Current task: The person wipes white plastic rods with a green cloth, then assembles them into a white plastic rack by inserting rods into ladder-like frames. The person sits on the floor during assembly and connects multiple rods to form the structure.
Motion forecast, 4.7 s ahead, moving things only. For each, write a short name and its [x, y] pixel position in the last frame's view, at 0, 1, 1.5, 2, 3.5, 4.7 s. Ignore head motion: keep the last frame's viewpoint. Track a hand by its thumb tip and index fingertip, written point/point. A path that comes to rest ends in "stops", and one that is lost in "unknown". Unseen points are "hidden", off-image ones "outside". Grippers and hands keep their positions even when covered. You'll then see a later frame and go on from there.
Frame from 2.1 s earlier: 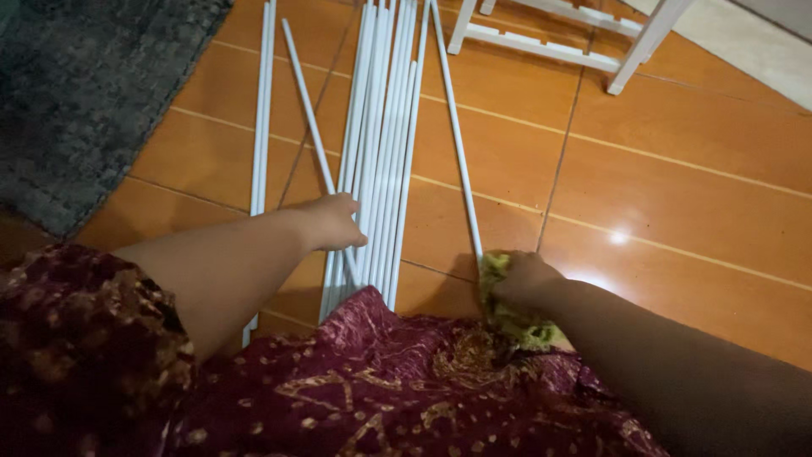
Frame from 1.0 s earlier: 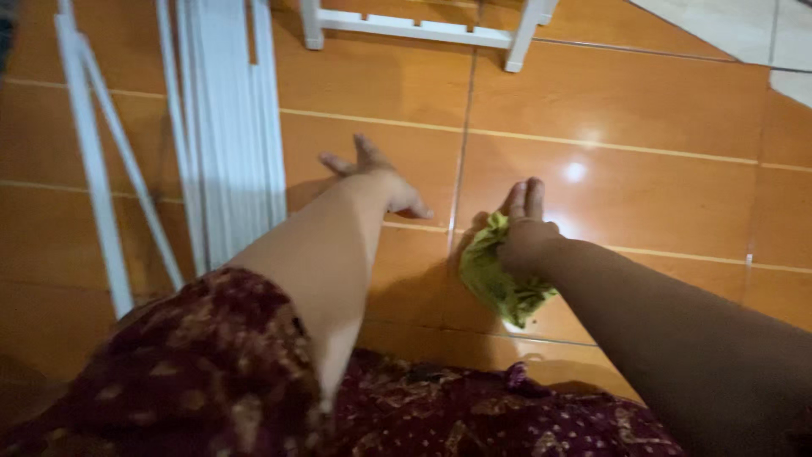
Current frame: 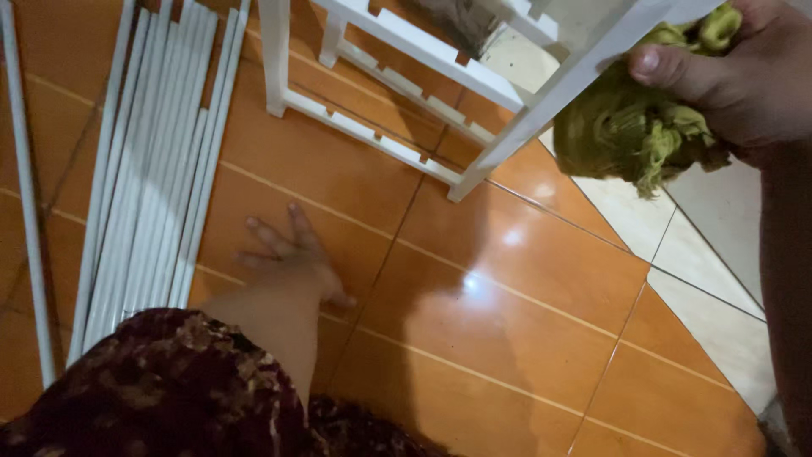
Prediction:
green cloth: [634, 114] [503, 279] [546, 301] [509, 318] [696, 451] [696, 451]
white ladder-like frame: [412, 57] [449, 41] hidden hidden hidden outside
white ladder-like frame: [444, 83] [560, 147] [810, 169] hidden hidden outside
left hand: [356, 302]/[286, 204] [401, 256]/[409, 189] outside/[393, 377] unknown
right hand: [638, 52]/[631, 29] [526, 302]/[530, 304] outside outside unknown

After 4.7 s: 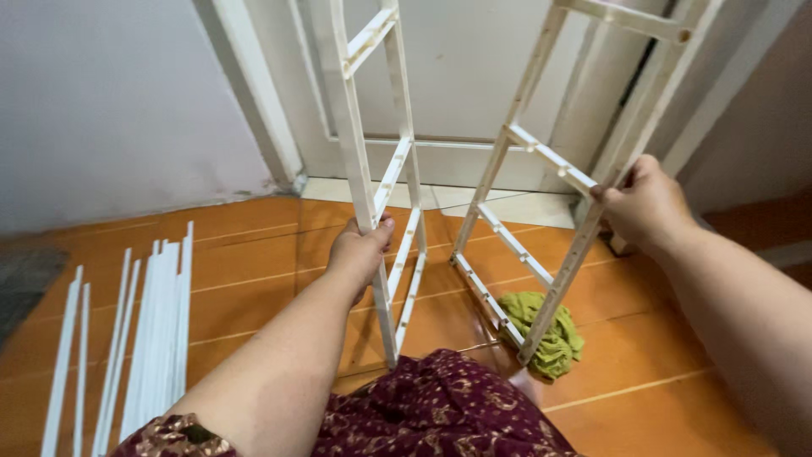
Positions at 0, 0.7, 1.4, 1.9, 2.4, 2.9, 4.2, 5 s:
white ladder-like frame: [384, 159] [426, 151] [278, 178] [91, 252] [106, 256] [141, 253] [223, 287] [255, 296]
white ladder-like frame: [558, 159] [715, 128] [547, 101] [328, 175] [297, 185] [430, 222] [463, 293] [463, 293]
left hand: [391, 222]/[388, 220] [434, 203]/[427, 199] [292, 225]/[293, 226] [126, 312]/[129, 311] [144, 332]/[137, 325] [184, 356]/[174, 342] [203, 342]/[202, 334] outside
right hand: [596, 191]/[615, 182] [766, 152]/[801, 141] [580, 125]/[602, 117] [356, 207]/[372, 192] [326, 229]/[339, 214] [463, 236]/[464, 244] [277, 344]/[295, 359] [287, 329]/[292, 342]

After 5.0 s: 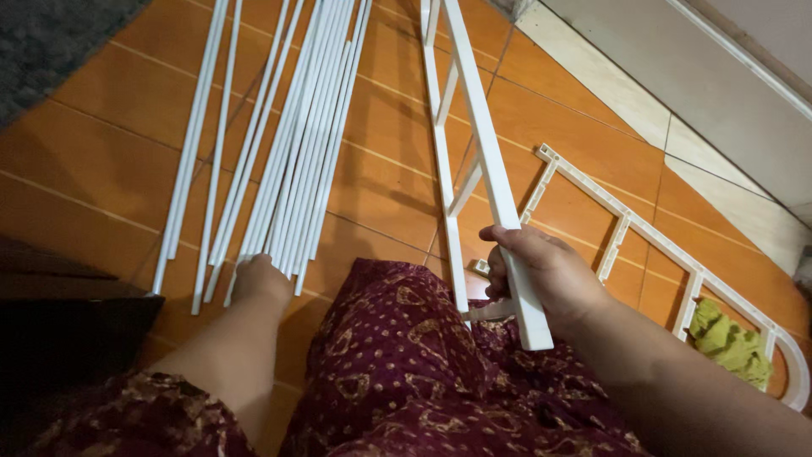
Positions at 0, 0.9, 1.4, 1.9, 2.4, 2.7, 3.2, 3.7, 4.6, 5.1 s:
white ladder-like frame: [472, 152] [490, 147] [495, 44] hidden hidden hidden hidden hidden [389, 183] hidden
white plastic rod: hidden [372, 32] outside hidden hidden hidden hidden hidden outside outside
left hand: [273, 276]/[267, 267] [381, 194]/[396, 209] [633, 142]/[605, 176] [749, 152]/[626, 153] unknown
right hand: [501, 232]/[482, 238] [527, 230]/[522, 236] [561, 395]/[540, 257] unknown

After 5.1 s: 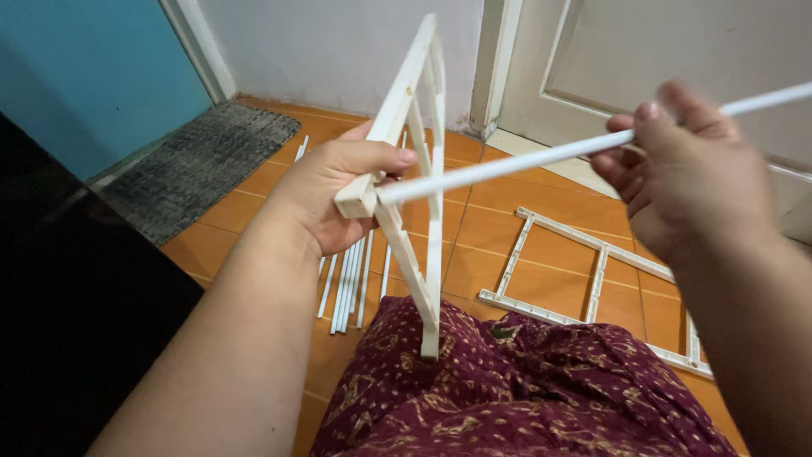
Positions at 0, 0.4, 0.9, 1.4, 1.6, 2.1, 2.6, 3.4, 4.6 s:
white ladder-like frame: [414, 159] [434, 156] [380, 81] [368, 81] [370, 80] [385, 91] [362, 97] [416, 119] [441, 140]
white plastic rod: [609, 142] [615, 163] [563, 164] [551, 192] [552, 185] [547, 198] [548, 196] [483, 231] [462, 263]
left hand: [400, 158]/[412, 125] [409, 156]/[428, 125] [306, 50]/[340, 62] [289, 41]/[326, 1] [284, 41]/[325, 10] [300, 54]/[348, 27] [325, 95]/[344, 57] [386, 134]/[402, 88] [409, 170]/[434, 121]
right hand: [648, 103]/[663, 85] [556, 210]/[569, 219] [594, 200]/[568, 152] [587, 225]/[560, 186] [589, 217]/[564, 175] [575, 232]/[557, 190] [572, 223]/[562, 190] [491, 260]/[456, 214] [465, 269]/[447, 279]

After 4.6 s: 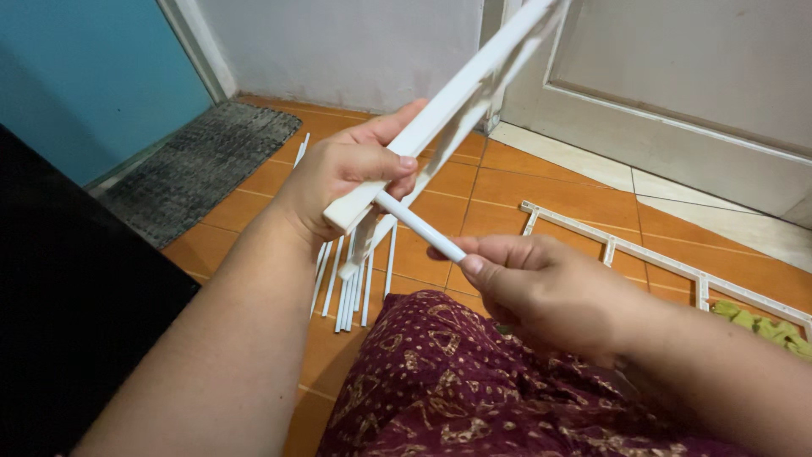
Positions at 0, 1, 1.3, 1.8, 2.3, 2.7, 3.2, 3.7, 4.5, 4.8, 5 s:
white ladder-like frame: [438, 133] [418, 138] [437, 129] [401, 140] [436, 120] [434, 110] [456, 134] [463, 217] [460, 243] [473, 237] [468, 231]
white plastic rod: [463, 258] [477, 230] [468, 257] [580, 251] [475, 258] [513, 256] [661, 171] [484, 151] [556, 183] [587, 182] [504, 159]
left hand: [406, 165]/[430, 114] [396, 153]/[423, 141] [397, 164]/[432, 128] [393, 145]/[408, 138] [402, 176]/[441, 122] [421, 185]/[432, 113] [422, 175]/[427, 156] [405, 228]/[417, 228] [409, 284]/[405, 271] [492, 266]/[486, 272] [466, 245]/[457, 255]
right hand: [466, 264]/[449, 274] [477, 249]/[487, 257] [474, 262]/[455, 282] [486, 230]/[492, 212] [481, 263]/[476, 298] [520, 269]/[522, 284] [806, 198]/outside [566, 334]/[592, 296] [563, 338]/[574, 328] [564, 344]/[571, 339] [587, 354]/[597, 355]

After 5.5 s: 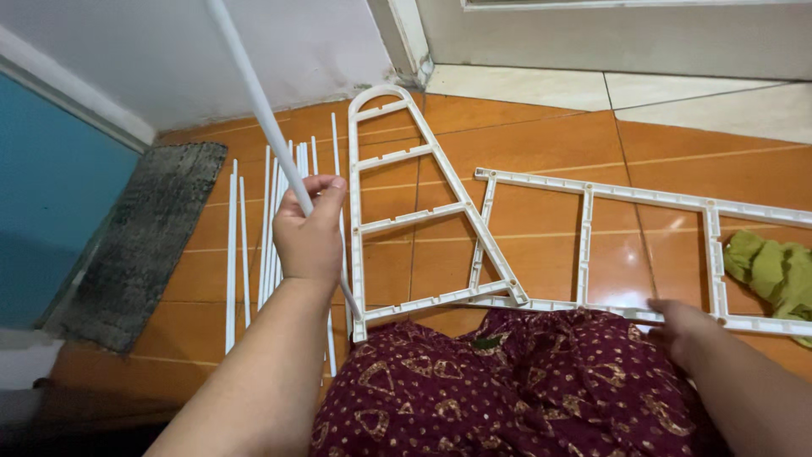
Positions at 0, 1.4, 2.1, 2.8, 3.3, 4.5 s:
white ladder-like frame: [410, 216] [370, 235] [388, 229] [415, 217] [402, 170] [410, 171]
white ladder-like frame: [672, 256] [767, 237] [758, 213] [759, 272] [755, 226] [731, 283]
white plastic rod: [273, 133] [194, 149] [480, 69] [480, 94] [452, 49] [629, 181]
left hand: [338, 179]/[333, 181] outside [500, 151]/[463, 82] [392, 309]/[377, 280] [347, 188]/[349, 172] [336, 200]/[337, 191]
right hand: [651, 303]/[648, 317] [759, 159]/[755, 176] [733, 149]/[721, 151] [702, 193]/[743, 170] [703, 193]/[728, 168] [739, 237]/[755, 191]

